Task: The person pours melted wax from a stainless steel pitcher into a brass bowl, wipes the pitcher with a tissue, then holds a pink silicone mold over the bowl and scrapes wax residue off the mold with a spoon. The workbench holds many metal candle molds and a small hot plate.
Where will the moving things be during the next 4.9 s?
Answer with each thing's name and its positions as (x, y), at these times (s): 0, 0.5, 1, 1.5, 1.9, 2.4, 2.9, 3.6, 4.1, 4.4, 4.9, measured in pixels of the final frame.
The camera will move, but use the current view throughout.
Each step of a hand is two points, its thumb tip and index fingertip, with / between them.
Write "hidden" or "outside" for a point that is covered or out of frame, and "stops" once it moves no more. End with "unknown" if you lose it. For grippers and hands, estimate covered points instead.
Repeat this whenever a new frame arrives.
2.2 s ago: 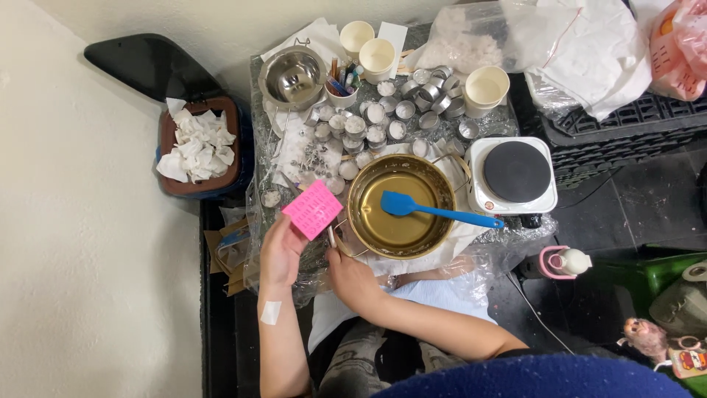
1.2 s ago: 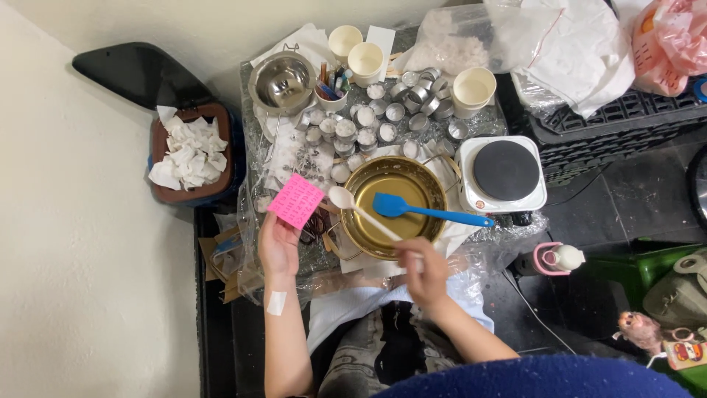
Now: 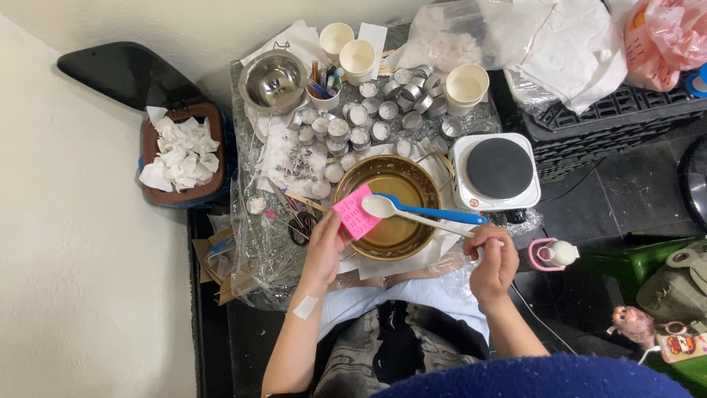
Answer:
long white plastic spoon: (429, 222) (428, 227) (435, 237) (429, 228) (438, 216) (421, 213) (437, 217) (435, 224) (425, 213) (426, 220) (434, 231)
left hand: (333, 213)/(348, 203) (342, 210)/(358, 203) (335, 212)/(349, 204) (330, 213)/(340, 203) (331, 214)/(341, 203) (336, 214)/(346, 203) (333, 215)/(342, 204) (325, 215)/(333, 203) (335, 216)/(345, 206) stops
right hand: (494, 239)/(479, 240) (483, 254)/(470, 252) (485, 246)/(473, 251) (489, 233)/(476, 239) (512, 229)/(496, 232) (478, 233)/(463, 235) (487, 236)/(476, 238) (495, 231)/(482, 236) (490, 230)/(473, 233) (484, 240)/(468, 241) (483, 237)/(472, 243)

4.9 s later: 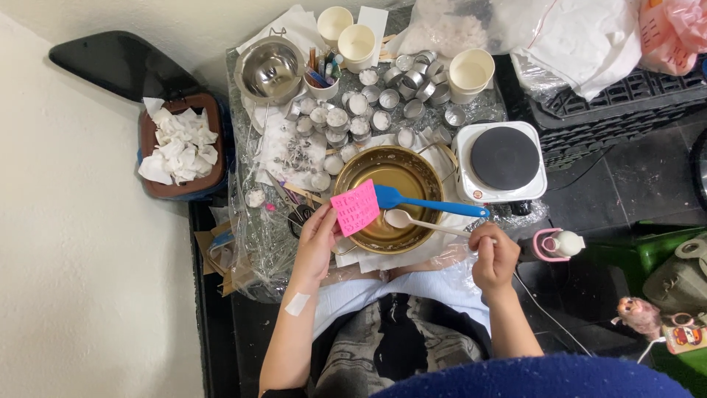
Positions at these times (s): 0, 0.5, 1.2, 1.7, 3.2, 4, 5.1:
long white plastic spoon: (436, 228) (440, 225) (433, 210) (429, 213) (453, 219) (420, 226) (437, 222)
right hand: (487, 235)/(475, 240) (502, 229)/(489, 234) (505, 221)/(486, 225) (493, 228)/(478, 230) (522, 229)/(508, 234) (475, 256)/(465, 257) (503, 229)/(491, 235)

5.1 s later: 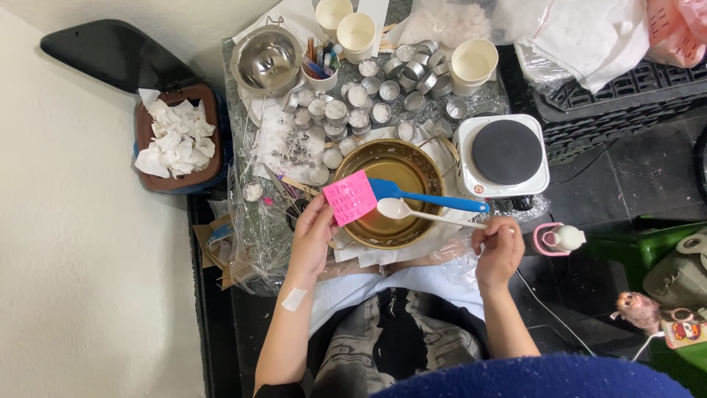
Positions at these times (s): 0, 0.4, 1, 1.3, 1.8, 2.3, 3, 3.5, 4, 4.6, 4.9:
long white plastic spoon: (439, 218) (431, 220) (438, 222) (435, 223) (434, 226) (433, 221) (435, 222) (440, 226) (438, 222) (438, 218) (421, 226)
right hand: (506, 225)/(493, 231) (502, 240)/(485, 241) (496, 245)/(483, 245) (482, 232)/(471, 237) (501, 228)/(487, 235) (503, 242)/(483, 242) (487, 230)/(472, 236) (506, 222)/(492, 230) (508, 238)/(489, 241) (490, 225)/(475, 230) (480, 220)/(467, 228)

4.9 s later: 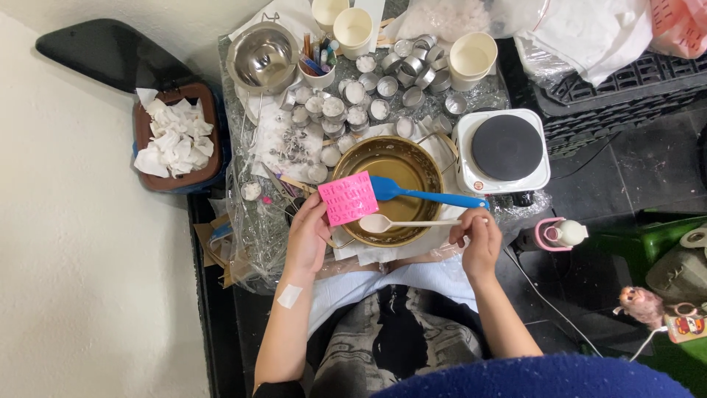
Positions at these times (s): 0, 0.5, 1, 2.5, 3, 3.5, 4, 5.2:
long white plastic spoon: (421, 223) (445, 199) (437, 203) (438, 205) (437, 220) (431, 215) (431, 206) (430, 212)
right hand: (480, 217)/(467, 226) (525, 214)/(505, 218) (502, 228)/(483, 226) (511, 221)/(492, 223) (490, 225)/(476, 231) (495, 214)/(482, 221) (504, 225)/(486, 227) (496, 241)/(480, 239)

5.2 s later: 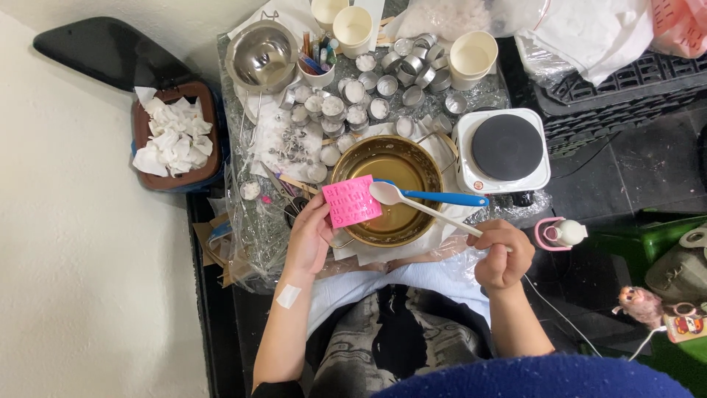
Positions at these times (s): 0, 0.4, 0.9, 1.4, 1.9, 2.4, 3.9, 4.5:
long white plastic spoon: (432, 212) (434, 223) (440, 213) (436, 212) (446, 212) (416, 228) (439, 223) (432, 217)
right hand: (498, 241)/(482, 239) (486, 231)/(473, 237) (508, 219)/(494, 224) (509, 230)/(489, 231) (510, 235)/(492, 235) (471, 228)/(460, 235) (496, 229)/(482, 234) (496, 220)/(483, 227)

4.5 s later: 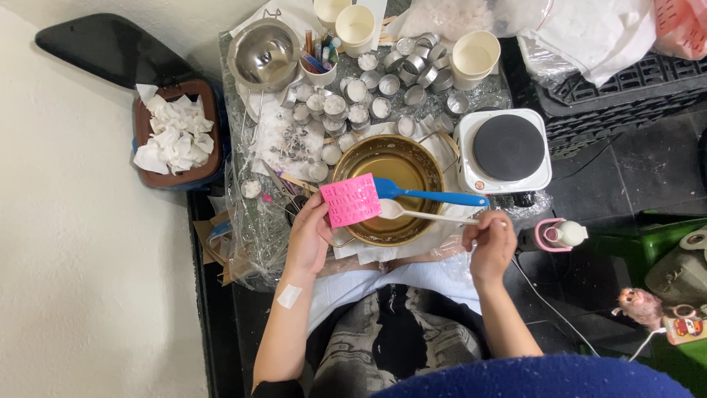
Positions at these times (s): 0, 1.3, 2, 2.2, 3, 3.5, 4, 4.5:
pink silicone mold: (350, 200) (356, 197) (351, 197) (354, 197) (358, 200) (345, 199) (334, 195) (324, 193)
long white plastic spoon: (433, 217) (442, 220) (443, 223) (447, 209) (445, 210) (446, 215) (441, 221) (440, 224)
left hand: (325, 205)/(334, 187) (334, 204)/(338, 185) (330, 203)/(332, 184) (333, 204)/(333, 185) (332, 203)/(339, 187) (318, 203)/(324, 187) (307, 192)/(314, 180) (303, 189)/(308, 178)
right hand: (497, 220)/(484, 226) (492, 228)/(479, 233) (512, 222)/(499, 229) (522, 217)/(507, 224) (512, 234)/(493, 233) (516, 228)/(497, 231) (502, 228)/(486, 233) (502, 230)/(486, 235)

